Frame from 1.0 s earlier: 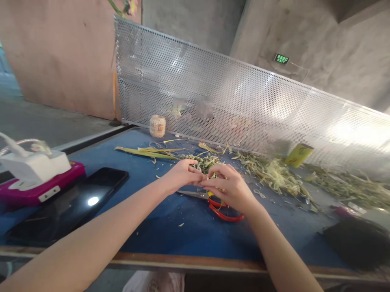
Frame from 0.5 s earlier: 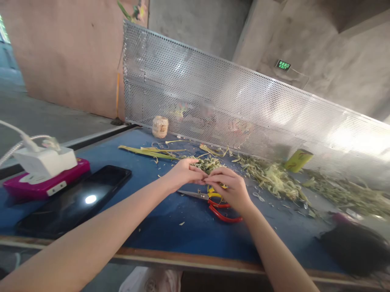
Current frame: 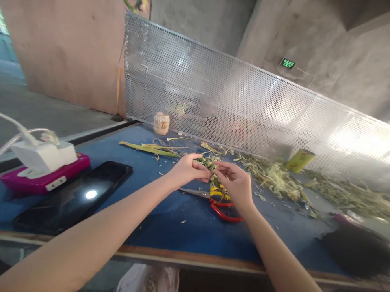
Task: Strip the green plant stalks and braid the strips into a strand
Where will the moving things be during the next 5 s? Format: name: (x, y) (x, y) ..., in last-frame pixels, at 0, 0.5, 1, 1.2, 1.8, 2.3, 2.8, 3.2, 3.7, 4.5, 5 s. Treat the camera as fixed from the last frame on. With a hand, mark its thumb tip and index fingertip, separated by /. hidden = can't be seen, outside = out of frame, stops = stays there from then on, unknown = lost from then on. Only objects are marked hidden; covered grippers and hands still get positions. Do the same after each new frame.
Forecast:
braided strand of green plant strips: (213, 174) (212, 179) (212, 186) (213, 190) (215, 189) (217, 184) (218, 177) (214, 177) (216, 177) (219, 178) (220, 173)
left hand: (213, 174)/(203, 155) (213, 180)/(203, 156) (213, 182)/(202, 159) (214, 185)/(203, 160) (216, 184)/(205, 160) (216, 178)/(206, 158) (215, 174)/(207, 150) (216, 171)/(208, 142) (216, 169)/(206, 138) (220, 170)/(215, 142) (216, 163)/(204, 136)
right hand: (216, 171)/(213, 166) (215, 175)/(208, 175) (218, 182)/(207, 179) (219, 184)/(209, 184) (220, 183)/(212, 182) (224, 178)/(216, 177) (223, 170)/(216, 165) (213, 177)/(212, 176) (218, 172)/(214, 174) (219, 170)/(215, 171) (223, 167)/(221, 169)

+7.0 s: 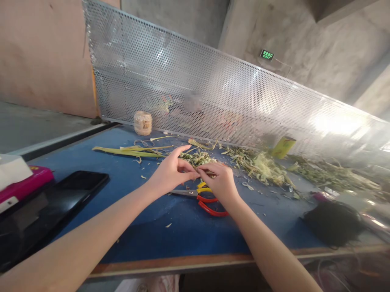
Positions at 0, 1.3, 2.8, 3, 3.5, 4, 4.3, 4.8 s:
braided strand of green plant strips: (200, 170) (208, 177) (208, 175) (208, 176) (205, 173) (202, 169) stops
left hand: (201, 175)/(193, 147) (199, 178)/(197, 137) (199, 171)/(197, 138) (197, 171)/(199, 142) (197, 168)/(195, 140) (198, 164)/(188, 139) (200, 164)/(192, 141) (200, 166)/(191, 144)
right hand: (200, 171)/(195, 171) (203, 170)/(202, 174) (203, 167)/(202, 171) (203, 168)/(201, 171) (202, 163)/(200, 168) (204, 162)/(204, 162) (205, 163)/(206, 162) (202, 167)/(201, 158)

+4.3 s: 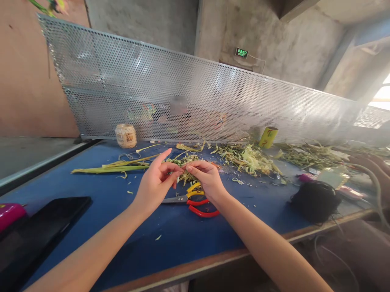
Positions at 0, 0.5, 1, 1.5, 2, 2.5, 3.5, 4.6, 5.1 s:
left hand: (182, 171)/(172, 149) (182, 173)/(172, 152) (183, 172)/(172, 152) (183, 173)/(171, 151) (181, 173)/(171, 154) (181, 173)/(168, 156) (180, 175)/(167, 151) (180, 173)/(154, 146) (182, 173)/(151, 149)
right hand: (187, 168)/(187, 167) (184, 173)/(183, 164) (185, 175)/(179, 172) (185, 174)/(177, 174) (186, 175)/(178, 176) (186, 181)/(179, 181) (186, 176)/(185, 181) stops

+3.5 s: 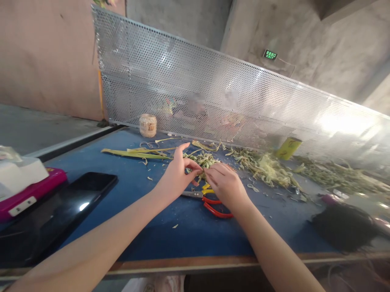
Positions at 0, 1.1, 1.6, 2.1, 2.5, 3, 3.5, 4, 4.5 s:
left hand: (202, 170)/(191, 145) (203, 168)/(180, 138) (204, 168)/(175, 140) (203, 168)/(177, 140) (204, 165)/(189, 144) (204, 167)/(182, 143) (204, 166)/(182, 142) (203, 166)/(188, 145) (202, 167)/(183, 146)
right hand: (207, 172)/(204, 177) (206, 173)/(203, 177) (205, 174)/(202, 175) (205, 172)/(201, 171) (206, 170)/(201, 169) (209, 169)/(202, 168) stops

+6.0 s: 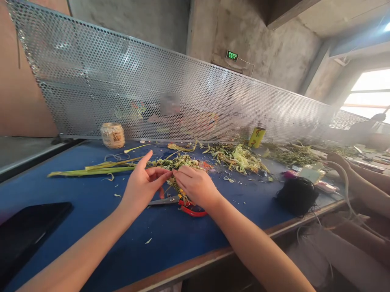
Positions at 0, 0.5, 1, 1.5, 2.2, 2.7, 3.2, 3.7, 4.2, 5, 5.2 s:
left hand: (175, 174)/(153, 149) (173, 171)/(161, 156) (173, 169)/(164, 155) (174, 174)/(156, 148) (171, 171)/(153, 151) (171, 170)/(158, 149) (174, 173)/(159, 154) (173, 174)/(159, 151) (175, 178)/(151, 147) stops
right hand: (177, 178)/(175, 181) (177, 177)/(173, 178) (179, 172)/(174, 172) (171, 175)/(170, 172) (170, 181)/(167, 184) (173, 171)/(177, 174) (176, 171)/(177, 173) (177, 170)/(176, 174) (175, 174)/(176, 176) (173, 174)/(171, 171) (174, 174)/(173, 175)

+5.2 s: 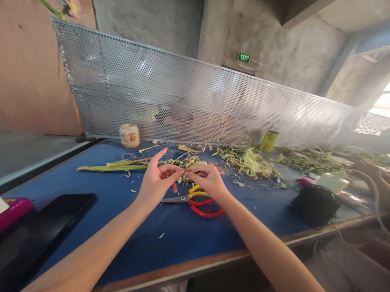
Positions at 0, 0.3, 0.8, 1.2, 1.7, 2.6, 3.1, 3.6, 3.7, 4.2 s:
left hand: (185, 172)/(167, 147) (186, 173)/(172, 150) (185, 174)/(174, 153) (185, 176)/(175, 154) (186, 175)/(176, 155) (185, 174)/(175, 161) (185, 176)/(177, 161) (186, 176)/(177, 161) (186, 175)/(177, 161) (184, 179)/(180, 161)

